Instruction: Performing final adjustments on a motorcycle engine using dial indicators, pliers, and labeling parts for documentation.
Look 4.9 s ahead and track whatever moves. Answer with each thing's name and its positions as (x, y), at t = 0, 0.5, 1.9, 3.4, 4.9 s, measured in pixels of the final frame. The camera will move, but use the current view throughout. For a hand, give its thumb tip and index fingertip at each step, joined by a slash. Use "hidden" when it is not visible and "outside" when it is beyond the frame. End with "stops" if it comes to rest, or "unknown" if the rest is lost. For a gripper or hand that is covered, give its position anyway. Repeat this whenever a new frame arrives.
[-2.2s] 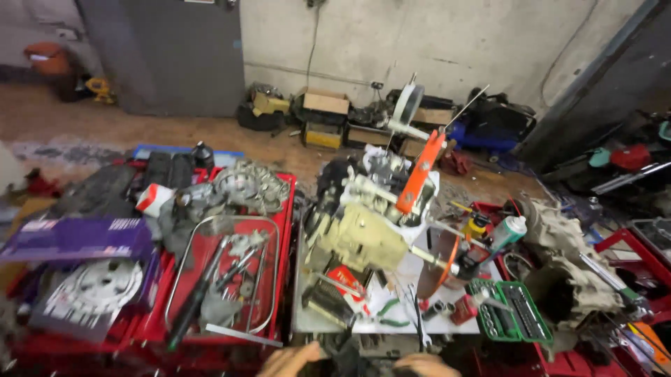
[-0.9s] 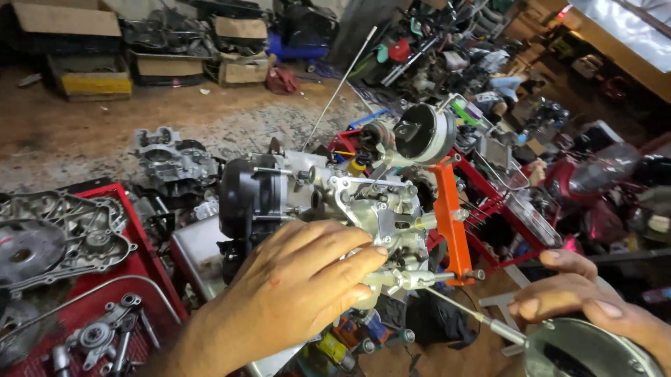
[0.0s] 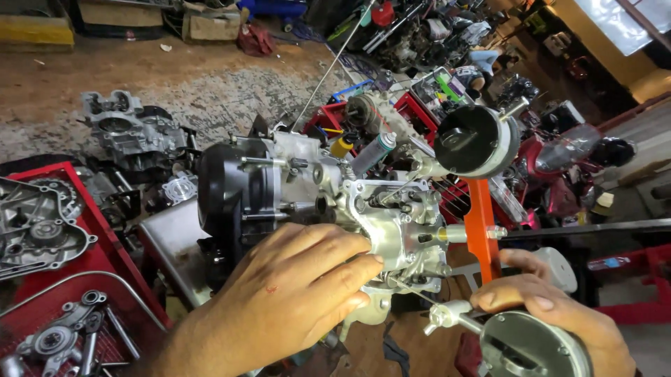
dial indicator with black bezel: (533, 348) (530, 341) (497, 329) (562, 353) (539, 345)
left hand: (361, 294)/(376, 267) (386, 304)/(391, 280) (445, 323)/(447, 304) (424, 344)/(411, 281) (382, 294)/(382, 264)
right hand: (538, 303)/(490, 303) (524, 319)/(501, 285) outside/(486, 274) outside/(561, 305) outside/(542, 299)

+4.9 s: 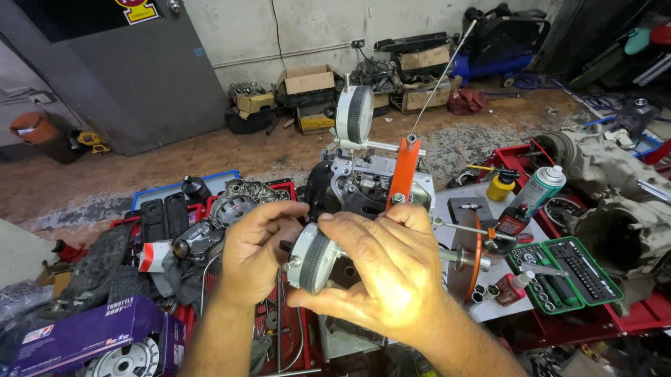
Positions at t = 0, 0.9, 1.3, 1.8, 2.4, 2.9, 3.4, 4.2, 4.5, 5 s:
green-handled pliers: hidden hidden hidden (414, 310) (414, 310) (414, 310) hidden hidden (422, 336) (326, 340)
left hand: (297, 230)/(303, 210) (296, 243)/(312, 248) (282, 240)/(322, 245) (314, 250)/(323, 254) (330, 251)/(326, 237) (288, 243)/(324, 237) (280, 253)/(308, 256) (265, 278)/(269, 279) (269, 284)/(276, 284) (288, 298)/(297, 292)
right hand: (284, 305)/(329, 223) (285, 304)/(328, 222) (285, 307)/(328, 224) (363, 342)/(425, 264) (400, 342)/(451, 286) (440, 355)/(487, 302) (450, 334)/(455, 324) (441, 336)/(440, 328) (441, 351)/(446, 347) (383, 350)/(345, 346)

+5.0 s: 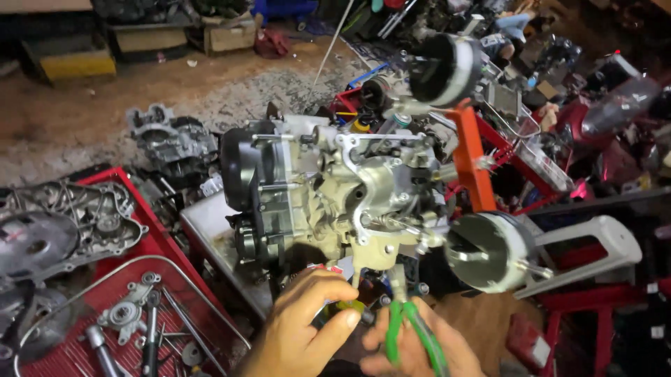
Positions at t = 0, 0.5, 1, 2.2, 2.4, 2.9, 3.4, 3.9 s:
green-handled pliers: (407, 325) (414, 344) outside (463, 330) (457, 324) (469, 321) (388, 359) (211, 367)
left hand: (350, 310)/(351, 297) (410, 351)/(401, 308) (417, 338)/(406, 297) (403, 293)/(401, 265) (401, 296)/(399, 263) (398, 289)/(396, 259) outside/(362, 310) (195, 356)/(194, 350)
right hand: (421, 301)/(383, 319) (402, 352)/(411, 363) outside outside/(448, 347) outside/(426, 342) outside/(423, 341) outside/(374, 351) (320, 334)/(324, 331)

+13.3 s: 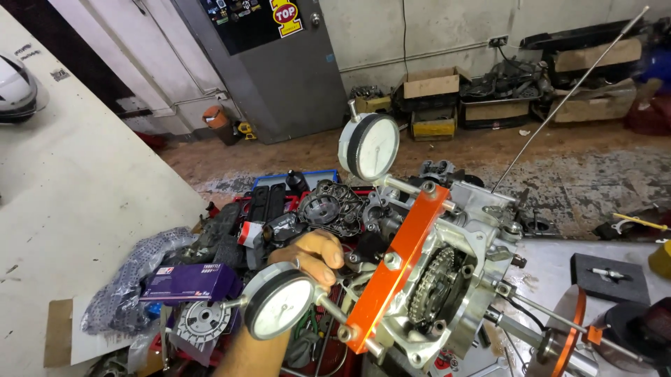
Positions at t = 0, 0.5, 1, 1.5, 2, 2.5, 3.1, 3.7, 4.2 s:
red and white packet: (445, 362) (445, 362) (445, 362) (445, 362) (445, 362) (448, 353) (342, 333) (325, 334) hidden
slim metal socket wrench: hidden hidden hidden hidden hidden (428, 340) (303, 326) (299, 321) (299, 321)
left hand: (331, 293)/(327, 281) (328, 279)/(334, 245) (325, 282)/(331, 259) (373, 323)/(374, 307) (402, 326)/(402, 323) (405, 331)/(405, 321) (283, 333)/(290, 324) (315, 352)/(320, 331) (375, 353)/(358, 335)

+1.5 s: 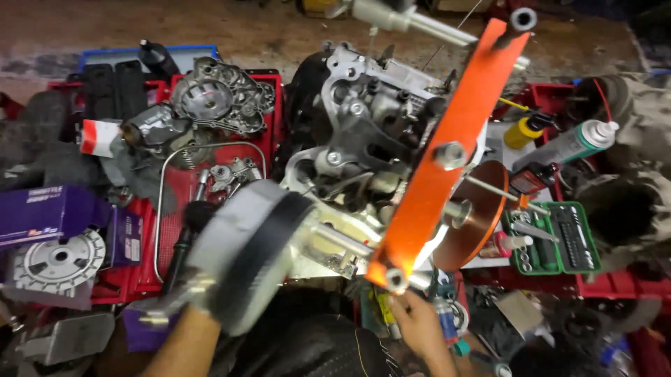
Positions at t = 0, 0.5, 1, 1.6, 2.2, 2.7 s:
red and white packet: (355, 242) (355, 242) (363, 234) (265, 239) (246, 244) hidden
slim metal socket wrench: hidden hidden (345, 226) (212, 240) (207, 235) (207, 235)
left hand: (297, 223)/(294, 207) (322, 220)/(321, 216) (324, 223)/(322, 214) (188, 251)/(195, 241) (238, 264)/(239, 242) (302, 250)/(280, 237)
right hand: (391, 301)/(392, 301) (366, 239)/(382, 241) (382, 245)/(390, 240) (274, 259)/(280, 239) (372, 322)/(377, 310) (595, 296)/(594, 276)

